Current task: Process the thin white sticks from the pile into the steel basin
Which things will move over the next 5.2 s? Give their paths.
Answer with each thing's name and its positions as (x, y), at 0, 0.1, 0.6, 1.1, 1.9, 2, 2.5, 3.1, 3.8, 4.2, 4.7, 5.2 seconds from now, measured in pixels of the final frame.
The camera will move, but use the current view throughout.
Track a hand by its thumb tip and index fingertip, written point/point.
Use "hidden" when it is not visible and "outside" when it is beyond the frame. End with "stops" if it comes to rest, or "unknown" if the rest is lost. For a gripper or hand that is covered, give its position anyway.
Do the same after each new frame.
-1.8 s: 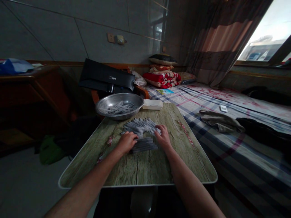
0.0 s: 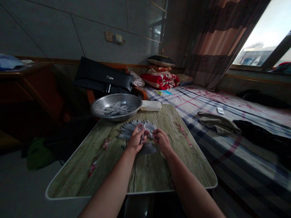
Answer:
small bunch of thin white sticks: (143, 131) (144, 133) (146, 134) (148, 133) (147, 132) (148, 133) (147, 133) (148, 133) (145, 132) (125, 131) (145, 138) (148, 140)
left hand: (146, 127)/(143, 125) (148, 130)/(146, 127) (147, 134)/(149, 132) (149, 129)/(149, 131) (147, 128)/(147, 130) (147, 128)/(147, 130) (147, 128)/(146, 130) (147, 128)/(146, 130) (143, 126)/(142, 128) (126, 127)/(127, 128) (144, 127)/(144, 132) (146, 132)/(149, 131)
right hand: (155, 134)/(154, 134) (155, 133)/(155, 134) (155, 128)/(157, 136) (153, 129)/(155, 137) (154, 129)/(154, 136) (152, 130)/(155, 137) (151, 134)/(153, 133) (153, 129)/(152, 135) (150, 135)/(153, 138) (156, 132)/(160, 135) (157, 130)/(155, 131) (164, 125)/(154, 128)

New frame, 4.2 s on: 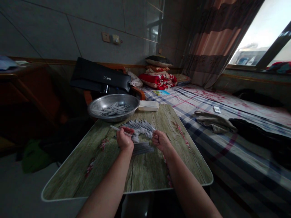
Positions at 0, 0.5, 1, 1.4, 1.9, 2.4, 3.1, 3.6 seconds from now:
small bunch of thin white sticks: (123, 131) (142, 138) (146, 139) (144, 139) (133, 121) (116, 110) hidden hidden
left hand: (124, 127)/(125, 128) (141, 127)/(142, 132) (144, 131)/(147, 130) (142, 132)/(145, 130) (131, 115)/(131, 113) (124, 109)/(120, 108) (131, 146)/(135, 146) (136, 141)/(138, 141)
right hand: (153, 131)/(157, 135) (154, 129)/(152, 131) (161, 125)/(151, 127) (165, 124)/(156, 124) (161, 125)/(156, 126) (158, 127)/(154, 127) (147, 144)/(143, 143) (147, 142)/(143, 141)

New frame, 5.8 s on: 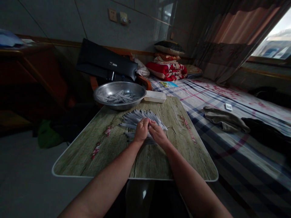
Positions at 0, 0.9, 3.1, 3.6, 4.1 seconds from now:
left hand: (149, 117)/(150, 124) (140, 114)/(143, 122) (151, 118)/(150, 121) stops
right hand: (147, 127)/(144, 125) (152, 125)/(149, 123) (155, 123)/(157, 125) (155, 122)/(156, 124) (156, 120)/(154, 124)

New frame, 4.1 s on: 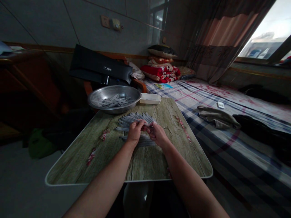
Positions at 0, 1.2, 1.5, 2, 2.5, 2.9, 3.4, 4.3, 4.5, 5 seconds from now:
small bunch of thin white sticks: (147, 126) (129, 119) (143, 129) (151, 136) (150, 136) (149, 135) (130, 104) hidden hidden hidden
small bunch of thin white sticks: hidden hidden hidden hidden hidden hidden hidden hidden (133, 135) (141, 128)
left hand: (145, 120)/(145, 123) (135, 118)/(135, 118) (142, 119)/(141, 125) (150, 127)/(153, 126) (152, 129)/(154, 127) (150, 130)/(151, 127) (128, 99)/(129, 97) (127, 138)/(130, 137) (127, 138)/(130, 137) (135, 130)/(136, 130)
right hand: (151, 122)/(149, 126) (149, 127)/(151, 129) (150, 127)/(150, 127) (163, 121)/(162, 121) (158, 120)/(153, 124) (164, 120)/(160, 120) (161, 122)/(159, 122) (158, 125)/(156, 124) (156, 126)/(155, 125) (147, 127)/(144, 127)

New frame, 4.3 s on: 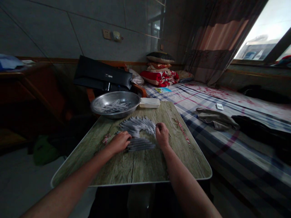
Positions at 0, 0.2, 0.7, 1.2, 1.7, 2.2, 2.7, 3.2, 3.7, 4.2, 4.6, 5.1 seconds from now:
small bunch of thin white sticks: hidden (134, 139) (140, 131) (144, 128) (143, 130) (141, 133) (140, 139) (146, 129) stops
left hand: (128, 142)/(131, 141) (128, 142)/(131, 141) (135, 134)/(136, 134) (144, 124)/(145, 124) (142, 125)/(143, 128) (138, 124)/(139, 124) (145, 132)/(148, 132) (144, 128)/(145, 128) (142, 126)/(143, 128) stops
right hand: (157, 128)/(156, 127) (156, 129)/(154, 128) (147, 131)/(144, 130) (145, 131)/(142, 131) (143, 133)/(142, 133) (152, 129)/(151, 130) (150, 126)/(152, 133) (150, 125)/(153, 133) (149, 128)/(151, 134) (148, 130)/(150, 131) stops

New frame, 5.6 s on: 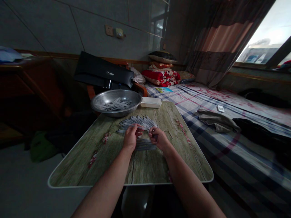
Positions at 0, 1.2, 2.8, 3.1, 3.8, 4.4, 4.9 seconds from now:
small bunch of thin white sticks: (142, 128) (140, 135) (128, 112) (112, 101) hidden hidden hidden
left hand: (138, 124)/(139, 127) (144, 131)/(143, 127) (127, 107)/(127, 105) (116, 93)/(115, 94) (130, 141)/(133, 141) (135, 143)/(136, 144) (136, 146)/(142, 146)
right hand: (151, 132)/(151, 131) (155, 133)/(155, 127) (158, 131)/(158, 121) (157, 131)/(158, 122) (157, 131)/(156, 123) (156, 131)/(154, 125) (155, 131)/(154, 124)

